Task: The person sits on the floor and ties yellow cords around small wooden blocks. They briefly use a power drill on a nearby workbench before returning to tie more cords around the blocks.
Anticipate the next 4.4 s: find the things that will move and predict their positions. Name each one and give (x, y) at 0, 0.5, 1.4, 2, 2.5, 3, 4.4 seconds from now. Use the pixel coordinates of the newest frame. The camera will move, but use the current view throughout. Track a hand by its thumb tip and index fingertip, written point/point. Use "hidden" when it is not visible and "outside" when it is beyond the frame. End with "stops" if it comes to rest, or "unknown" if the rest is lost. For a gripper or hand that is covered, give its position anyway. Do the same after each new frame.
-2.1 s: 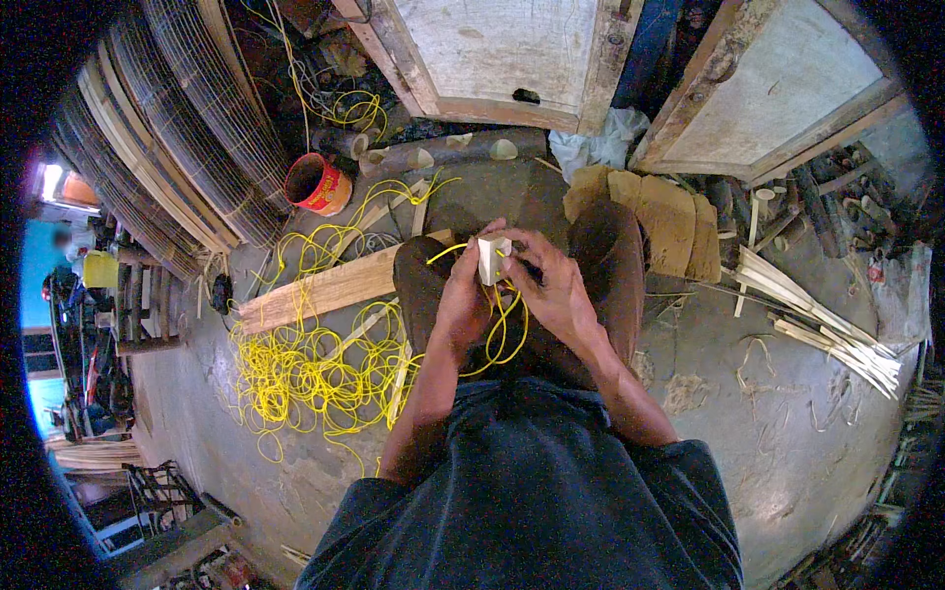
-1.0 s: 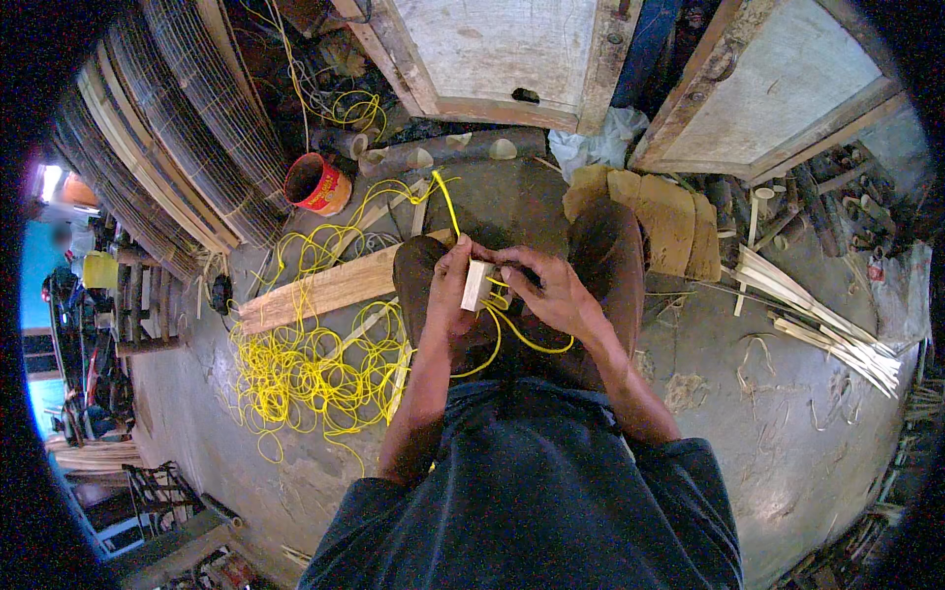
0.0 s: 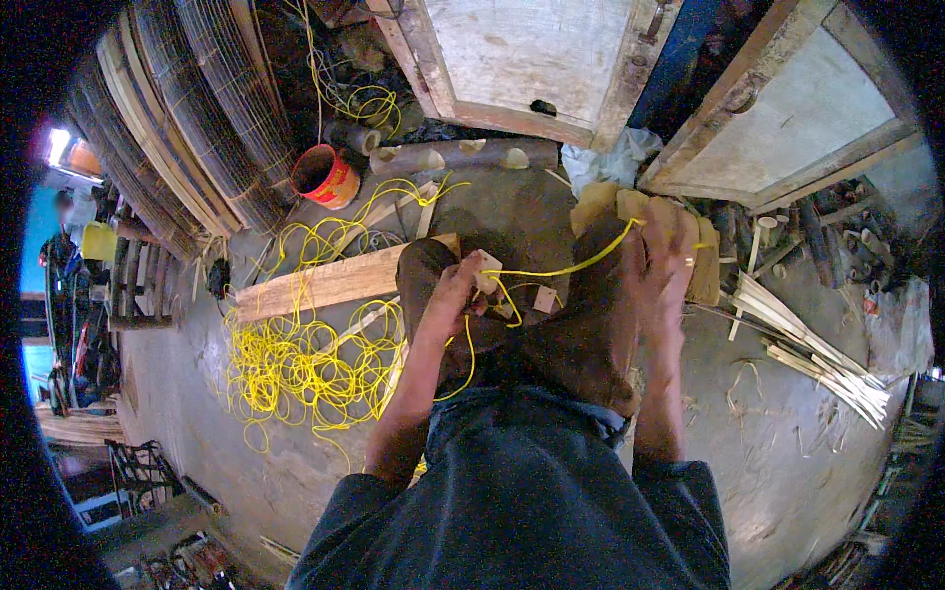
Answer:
small wooden block with holes: (487, 270) (487, 276) (487, 253) (500, 257) (491, 239) (500, 245) (459, 254)
yellow cord: (554, 271) (506, 283) (501, 263) (506, 262) (524, 247) (542, 253) (536, 264)
left hand: (476, 252)/(490, 269) (463, 254)/(457, 229) (459, 245)/(496, 236) (476, 250)/(501, 241) (469, 245)/(482, 224) (485, 263)/(488, 236) (471, 263)/(468, 248)
right hand: (629, 244)/(651, 210) (487, 299)/(501, 262) (515, 270)/(519, 261) (520, 249)/(525, 242) (556, 262)/(565, 248) (514, 261)/(514, 251) (621, 255)/(615, 248)

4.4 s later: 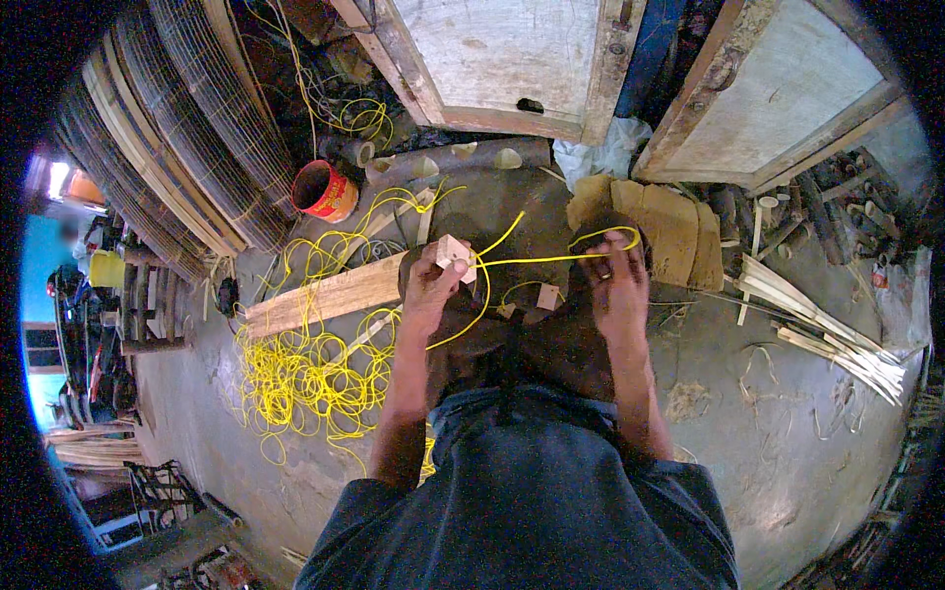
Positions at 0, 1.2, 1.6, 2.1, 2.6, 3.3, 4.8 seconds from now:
small wooden block with holes: (455, 257) (456, 260) (476, 264) (483, 267) (490, 267) (474, 268) (519, 309)
yellow cord: (532, 261) (511, 277) (504, 274) (505, 278) (511, 265) (503, 274) (520, 255)
left hand: (466, 264)/(463, 250) (435, 244)/(470, 243) (454, 245)/(495, 246) (461, 249)/(498, 250) (480, 251)/(501, 240) (464, 256)/(467, 239) (515, 295)/(514, 282)
right hand: (615, 246)/(610, 239) (604, 246)/(605, 233) (525, 265)/(528, 254) (525, 269)/(528, 260) (506, 272)/(508, 259) (553, 284)/(555, 265) (526, 231)/(537, 228)

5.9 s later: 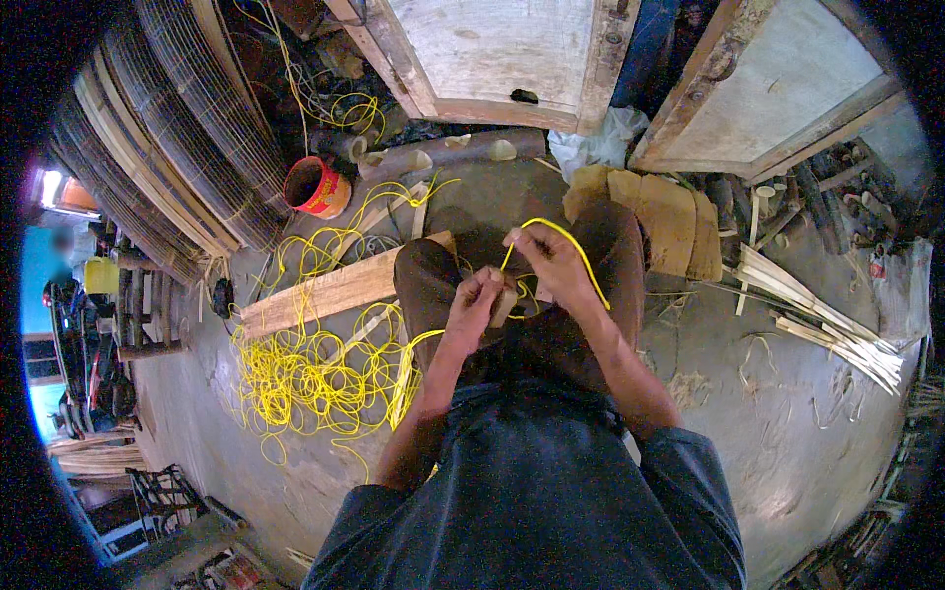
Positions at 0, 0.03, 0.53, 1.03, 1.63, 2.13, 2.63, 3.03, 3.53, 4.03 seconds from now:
yellow cord: (514, 245) (516, 243) (506, 241) (513, 238) (489, 282) (485, 301) (493, 294) (516, 271) (528, 279) (501, 277)
left hand: (496, 268)/(508, 286) (497, 270)/(509, 286) (487, 271)/(490, 283) (494, 271)/(496, 293) (481, 277)/(479, 260) (485, 264)/(484, 259) (492, 257)/(490, 267) (496, 276)/(494, 289) (510, 281)/(511, 279) (484, 253)/(497, 274)
right hand: (519, 234)/(513, 239) (522, 230)/(515, 235) (544, 250)/(540, 240) (508, 233)/(495, 224) (494, 274)/(498, 263) (507, 269)/(515, 256) (520, 278)/(529, 278) (569, 236)/(572, 256) (600, 226)/(610, 247) (540, 287)/(535, 295)

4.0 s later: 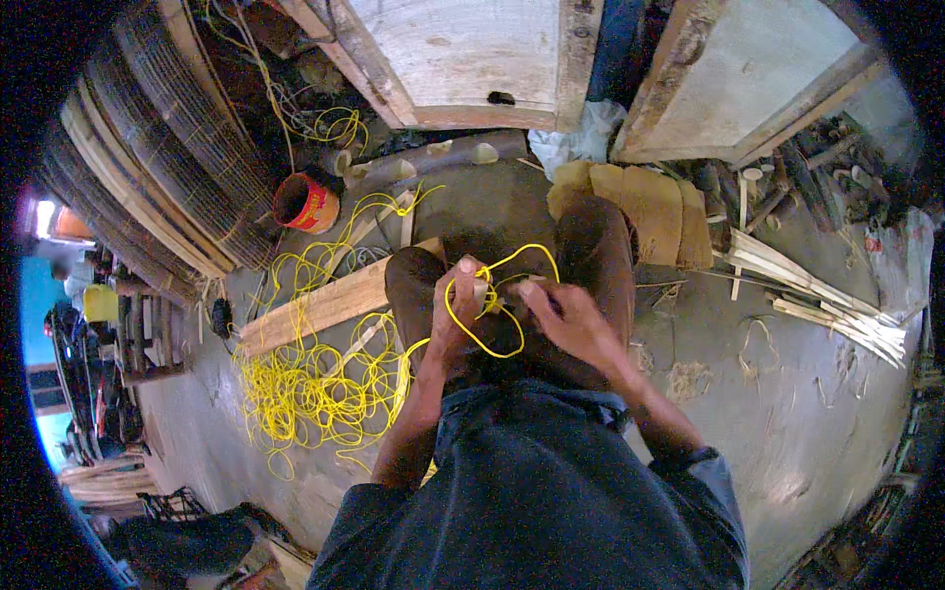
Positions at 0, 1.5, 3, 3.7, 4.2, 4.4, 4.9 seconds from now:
small wooden block with holes: (487, 299) (497, 317) (509, 326) hidden hidden hidden (493, 322)
yellow cord: (489, 285) (495, 319) (499, 273) (507, 268) (496, 273) (505, 275) (512, 269)
left hand: (469, 261)/(485, 281) (449, 275)/(453, 315) (501, 305)/(504, 300) (496, 296)/(500, 297) (491, 300)/(487, 300) (494, 299)/(491, 298) (498, 305)/(496, 293)
right hand: (527, 292)/(524, 300) (538, 257)/(549, 287) (501, 248)/(498, 262) (501, 296)/(503, 291) (520, 283)/(519, 282) (511, 298)/(515, 294) (519, 289)/(522, 291)

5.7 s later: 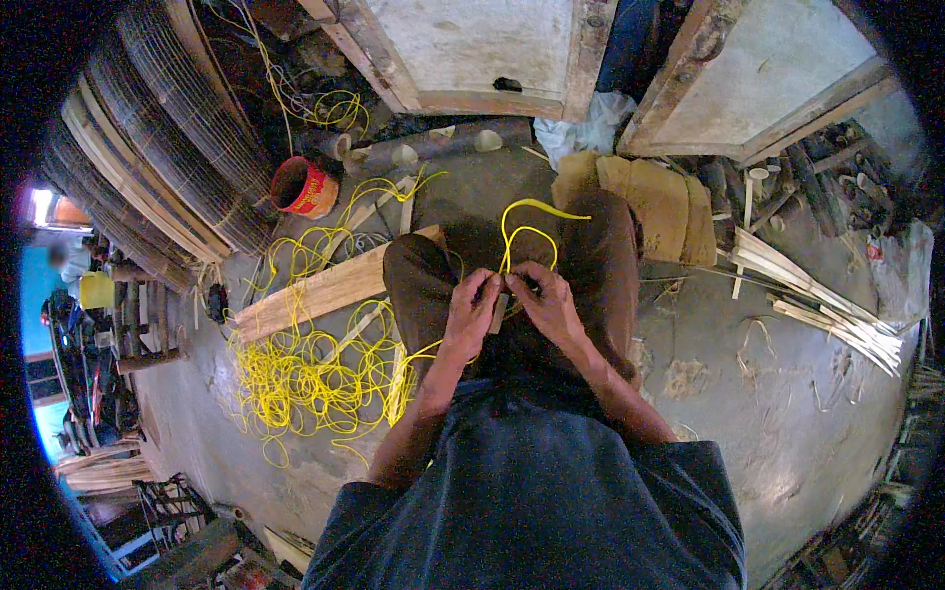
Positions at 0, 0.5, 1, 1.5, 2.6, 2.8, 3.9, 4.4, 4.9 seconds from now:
small wooden block with holes: (499, 313) hidden hidden hidden (502, 297) (513, 296) (540, 280) (533, 280) (487, 280)
yellow cord: (509, 254) (514, 252) (497, 255) (515, 291) (499, 273) (503, 271) (514, 288) (515, 271) (491, 241)
left hand: (500, 282)/(496, 283) (506, 289)/(505, 282) (507, 282)/(501, 278) (518, 293)/(513, 279) (510, 286)/(501, 273) (508, 284)/(495, 268) (478, 312)/(486, 340) (440, 253)/(433, 247) (481, 240)/(491, 256)
right hand: (513, 283)/(516, 276) (517, 280)/(520, 268) (521, 289)/(525, 271) (528, 289)/(526, 279) (513, 265)/(521, 261) (516, 261)/(523, 258) (529, 214)/(540, 207) (498, 225)/(482, 193) (534, 226)/(529, 223)

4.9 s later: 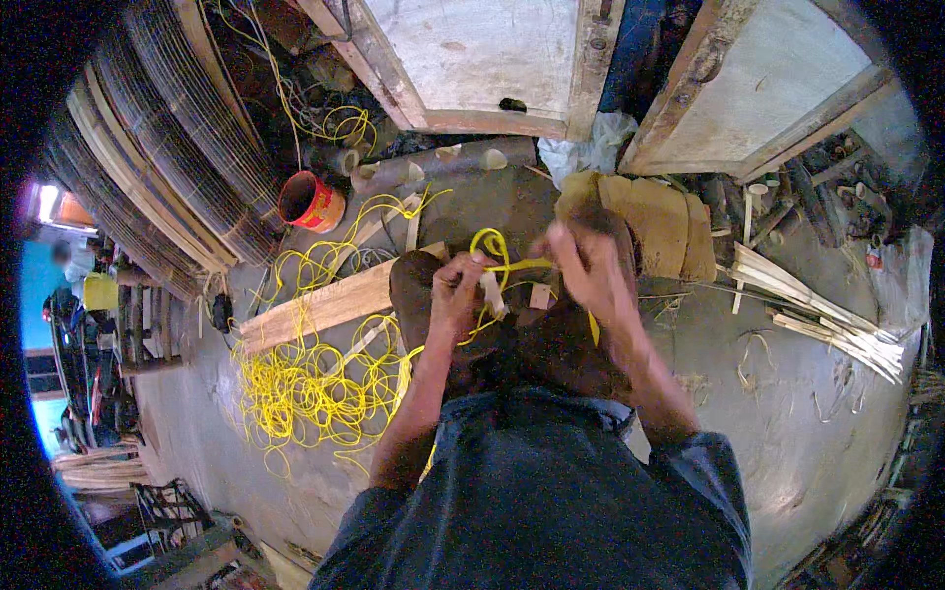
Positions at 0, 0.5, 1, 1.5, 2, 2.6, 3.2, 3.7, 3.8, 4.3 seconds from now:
small wooden block with holes: (493, 296) (517, 314) (529, 328) (529, 330) (522, 336) (515, 328) (486, 317) (498, 327) (498, 330) (504, 316)
yellow cord: (498, 260) (516, 273) (534, 283) (550, 289) (542, 292) (531, 289) (498, 282) (494, 287) (495, 288) (499, 274)
left hand: (488, 258)/(497, 273) (497, 281)/(503, 289) (521, 294)/(531, 305) (529, 291)/(542, 308) (529, 298)/(536, 309) (518, 297)/(524, 303) (492, 289)/(491, 298) (496, 301)/(493, 297) (500, 299)/(502, 302) (500, 288)/(494, 290)
right hand: (539, 246)/(535, 242) (556, 230)/(532, 244) (558, 207)/(565, 240) (556, 207)/(565, 243) (578, 211)/(584, 242) (598, 213)/(594, 244) (572, 281)/(574, 275) (519, 300)/(515, 289) (519, 300)/(517, 293) (532, 285)/(527, 290)

